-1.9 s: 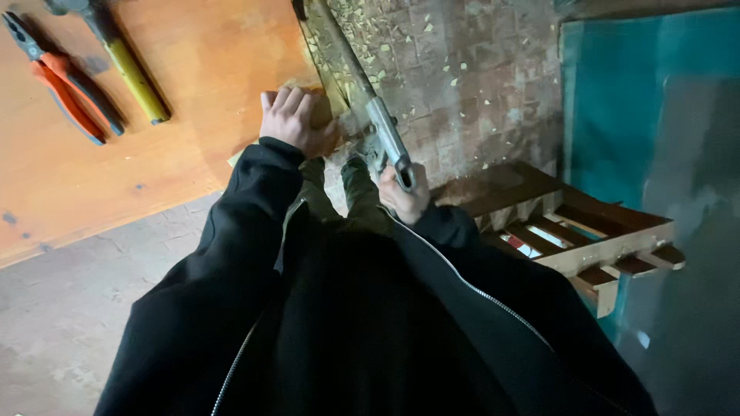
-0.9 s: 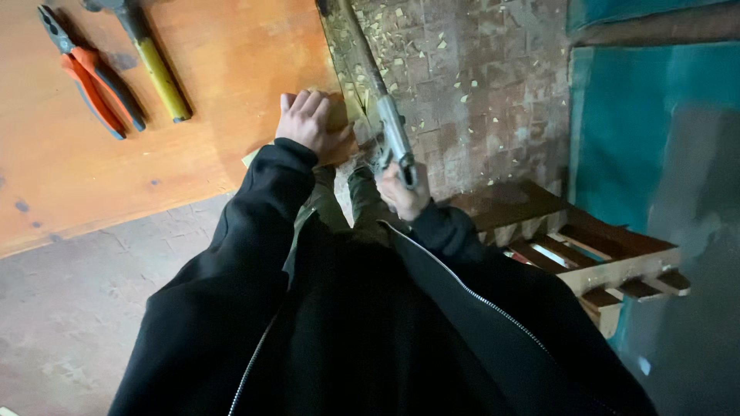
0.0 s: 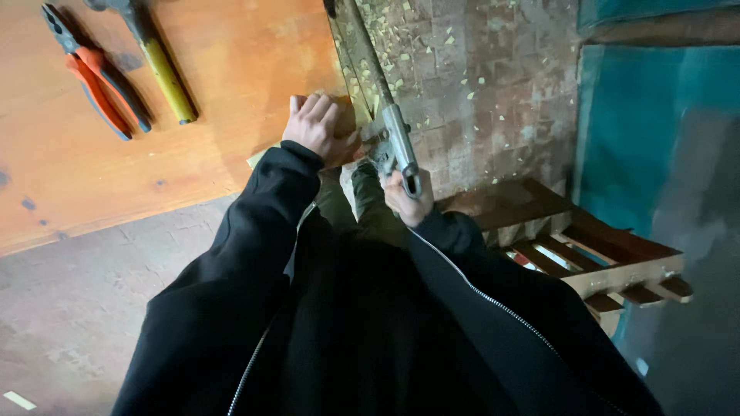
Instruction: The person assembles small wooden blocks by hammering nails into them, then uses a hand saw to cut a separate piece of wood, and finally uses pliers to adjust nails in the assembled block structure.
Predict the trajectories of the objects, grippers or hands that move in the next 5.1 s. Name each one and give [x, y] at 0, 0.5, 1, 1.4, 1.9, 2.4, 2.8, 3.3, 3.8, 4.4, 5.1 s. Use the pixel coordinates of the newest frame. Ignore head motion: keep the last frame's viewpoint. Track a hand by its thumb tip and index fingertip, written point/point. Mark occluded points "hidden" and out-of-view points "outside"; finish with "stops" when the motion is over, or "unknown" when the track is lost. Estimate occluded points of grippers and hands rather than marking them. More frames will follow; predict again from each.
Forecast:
metal hacksaw: [384, 92] [387, 102] [385, 102] [387, 107] [382, 61] outside outside outside outside outside outside
narrow wooden strip: [305, 141] [304, 141] [300, 139] [301, 142] [299, 148] [285, 151] [284, 148] [286, 137] stops
left hand: [354, 126]/[338, 112] [351, 129]/[335, 118] [349, 131]/[335, 120] [353, 127]/[332, 116] [352, 146]/[328, 134] [338, 151]/[316, 134] [307, 153]/[288, 126] [257, 140]/[231, 120] [227, 126]/[203, 109] [206, 147]/[178, 127] [92, 268]/[53, 262]
right hand: [400, 173]/[407, 184] [411, 185]/[413, 188] [412, 189]/[409, 196] [403, 183]/[407, 187] [388, 176]/[399, 177] [310, 139]/[324, 138] [275, 77]/[282, 63] [239, 50]/[252, 40] [239, 68]/[249, 38] [262, 85]/[261, 56] [160, 174]/[155, 164]

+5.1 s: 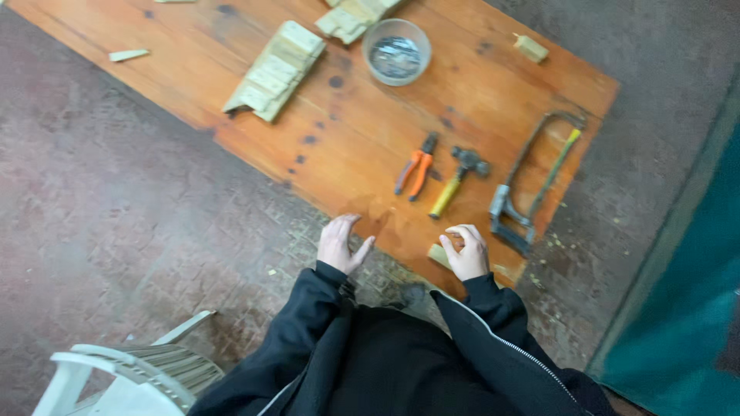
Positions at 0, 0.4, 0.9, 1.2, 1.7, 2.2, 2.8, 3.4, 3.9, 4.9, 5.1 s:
nailed wooden block assembly: [277, 72] [277, 72] [277, 72] [277, 72] [277, 72] [280, 74] [283, 75] [294, 84] [299, 87] stops
left hand: [373, 238]/[360, 217] [268, 221]/[254, 203] [223, 177]/[210, 163] [218, 123]/[207, 108] [217, 69]/[218, 61] [252, 77]/[255, 69] [260, 80]/[266, 69] [270, 85]/[276, 72] [267, 79]/[273, 69] [368, 179]/[387, 153] [370, 178]/[387, 151]
right hand: [442, 236]/[447, 232] [334, 203]/[338, 198] [280, 154]/[283, 148] [279, 124]/[285, 117] [281, 102]/[289, 100] [289, 99]/[300, 100] [292, 97]/[302, 95] [308, 112]/[316, 111] [308, 121]/[311, 120] [399, 172]/[423, 176] [406, 167]/[441, 169]

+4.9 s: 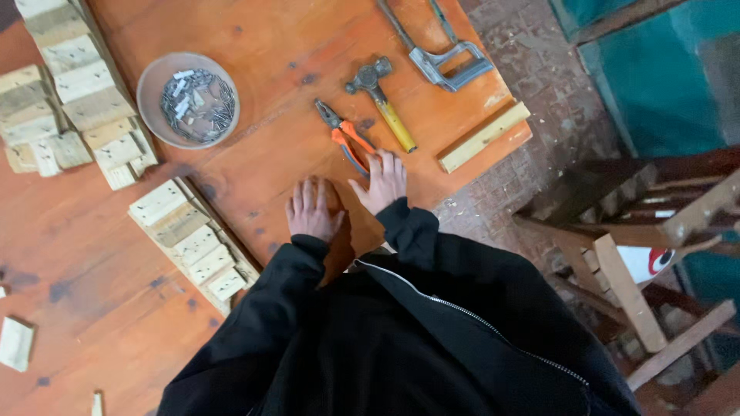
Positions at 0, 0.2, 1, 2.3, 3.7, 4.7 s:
orange-handled pliers: [346, 135] [343, 133] [332, 159] [244, 200] [338, 197] [335, 235]
nailed wooden block assembly: [194, 245] [194, 245] [194, 245] [209, 239] [268, 210] [276, 213]
left hand: [342, 213]/[322, 183] [341, 209]/[318, 180] [282, 221]/[262, 208] [202, 256]/[185, 244] [254, 254]/[241, 245] [308, 251]/[259, 241]
right hand: [351, 179]/[367, 156] [345, 166]/[365, 130] [316, 187]/[311, 171] [232, 232]/[244, 212] [327, 224]/[313, 197] [350, 244]/[334, 228]

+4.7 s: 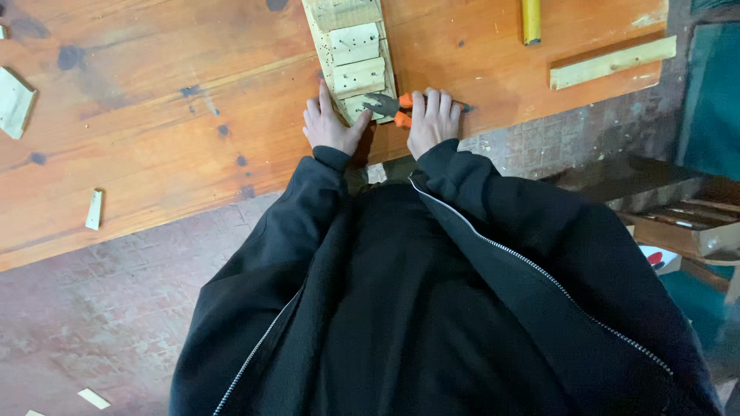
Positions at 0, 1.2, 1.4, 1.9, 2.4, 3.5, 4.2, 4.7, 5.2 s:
orange-handled pliers: [402, 110] [404, 105] [405, 95] [375, 98] [408, 46] [403, 28] [378, 117] stops
nailed wooden block assembly: [353, 52] [352, 47] [345, 38] stops
small nail: hidden hidden hidden [343, 88] outside hidden hidden hidden hidden
left hand: [371, 114]/[322, 80] [371, 113]/[319, 80] [372, 106]/[333, 74] [347, 83]/[348, 85] outside [296, 8]/[293, 10] [348, 129]/[320, 96] [355, 123]/[322, 85] [356, 124]/[323, 88]
right hand: [422, 123]/[416, 95] [414, 126]/[416, 104] [407, 125]/[406, 106] [374, 125]/[375, 98] [402, 69]/[409, 60] [406, 49]/[400, 34] [391, 136]/[388, 99] [398, 131]/[391, 99] [397, 117]/[392, 97]

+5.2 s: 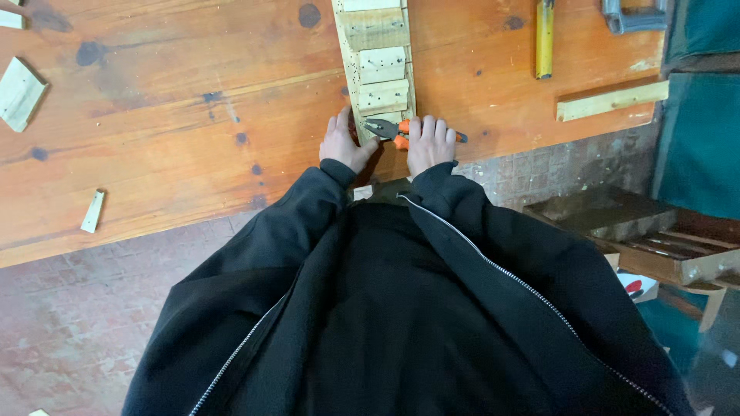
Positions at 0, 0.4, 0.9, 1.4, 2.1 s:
orange-handled pliers: [400, 133] [403, 131] [399, 129] [427, 103] [442, 69]
small nail: hidden hidden [374, 111] [359, 58] hidden
left hand: [379, 142]/[350, 106] [379, 142]/[348, 106] [382, 117]/[380, 114] [359, 58]/[359, 61] outside
right hand: [419, 138]/[417, 119] [416, 150]/[417, 128] [399, 149]/[402, 130] [421, 123]/[424, 109] [440, 89]/[440, 77]

